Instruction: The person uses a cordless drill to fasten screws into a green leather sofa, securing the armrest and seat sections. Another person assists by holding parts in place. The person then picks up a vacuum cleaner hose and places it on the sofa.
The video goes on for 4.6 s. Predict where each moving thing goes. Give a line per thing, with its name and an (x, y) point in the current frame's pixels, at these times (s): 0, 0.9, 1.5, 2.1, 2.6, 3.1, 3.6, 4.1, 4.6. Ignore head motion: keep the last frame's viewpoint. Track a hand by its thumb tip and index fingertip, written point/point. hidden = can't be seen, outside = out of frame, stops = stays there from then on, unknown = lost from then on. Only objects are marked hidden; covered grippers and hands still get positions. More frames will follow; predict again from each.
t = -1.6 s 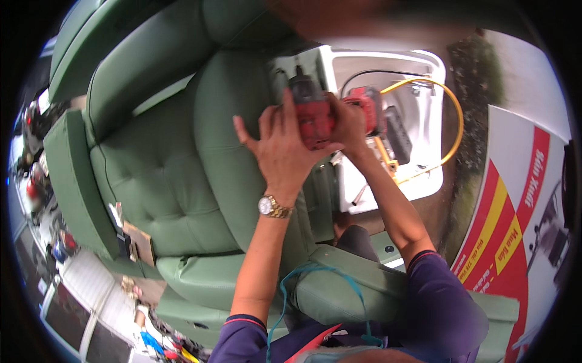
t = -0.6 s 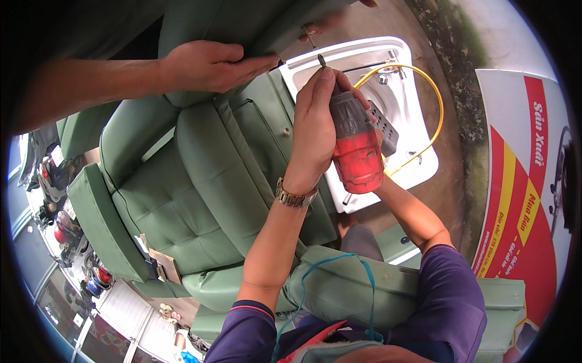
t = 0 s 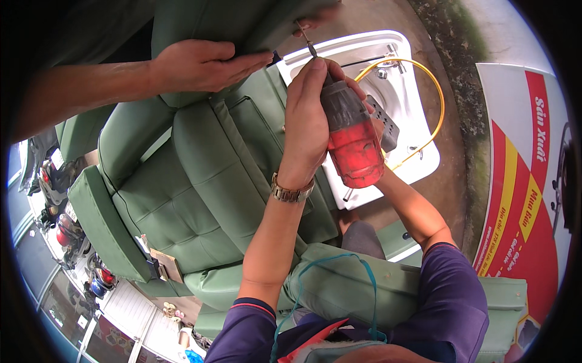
red cordless drill: (353, 138) (353, 138) (355, 135) (356, 126) (353, 118) (350, 106) (353, 103) (362, 99) (317, 269)
left hand: (315, 58)/(339, 78) (289, 66)/(298, 42) (369, 97)/(346, 86) (366, 86)/(344, 77) (365, 73)/(343, 67) (362, 66)/(342, 58) (362, 65)/(339, 58) (369, 65)/(345, 56) (280, 282)/(273, 255)
right hand: (320, 132)/(331, 100) (330, 129)/(330, 106) (326, 125)/(334, 119) (330, 111)/(332, 109) (332, 104)/(336, 101) (335, 99)/(340, 99) (333, 90)/(339, 90) (338, 91)/(343, 77) (331, 255)/(305, 240)

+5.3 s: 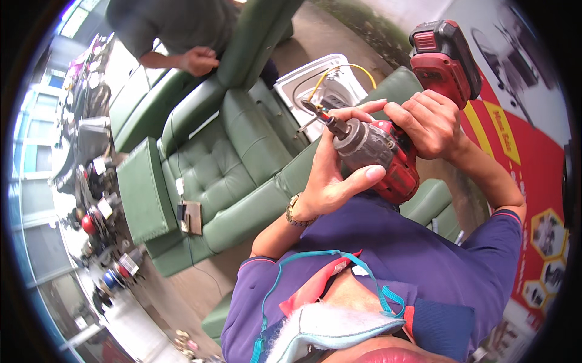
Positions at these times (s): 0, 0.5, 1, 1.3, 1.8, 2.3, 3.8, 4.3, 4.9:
red cordless drill: (387, 152) (488, 173) (485, 135) (480, 103) (467, 81) (461, 72) (474, 182) (477, 158) (504, 164)
bunch of grey corrugated hoses: hidden hidden hidden (419, 292) (419, 292) (419, 292) (419, 292) (419, 292) (412, 309)
left hand: (381, 176)/(367, 112) (439, 104)/(428, 76) (461, 100)/(448, 73) (426, 60)/(409, 41) (435, 90)/(423, 87) (561, 181)/(562, 187) (526, 298)/(522, 306) (432, 257)/(435, 264) (415, 254)/(417, 274)
right hand: (396, 123)/(385, 101) (485, 161)/(490, 158) (475, 131)/(475, 132) (473, 104)/(473, 104) (459, 86)/(458, 85) (459, 80)/(458, 77) (476, 192)/(470, 192) (476, 171)/(470, 166) (498, 172)/(498, 165)

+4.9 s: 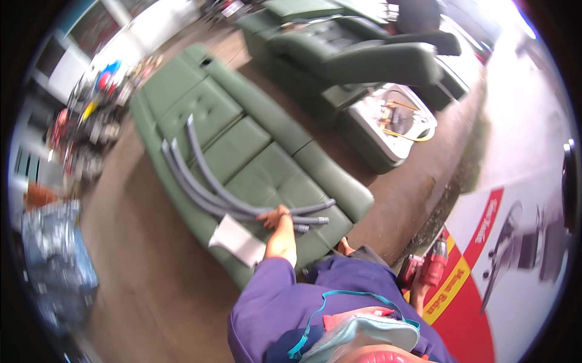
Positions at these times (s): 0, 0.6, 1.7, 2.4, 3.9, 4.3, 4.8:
red cordless drill: (433, 265) (426, 258) (411, 279) (402, 280) (423, 282) (415, 279) (409, 278)
bunch of grey corrugated hoses: (218, 195) (215, 187) (143, 80) (196, 148) (224, 154) stops
left hand: (281, 210)/(255, 221) (244, 191)/(217, 190) (153, 71)/(113, 86) (213, 156)/(186, 157) (305, 307)/(302, 304) (316, 299)/(307, 287) (344, 344)/(358, 336)
right hand: (420, 264)/(428, 257) (410, 260)/(418, 250) (400, 277)/(410, 267) (389, 280)/(392, 276) (412, 284)/(412, 280) (404, 282)/(408, 281) (400, 280)/(404, 280)

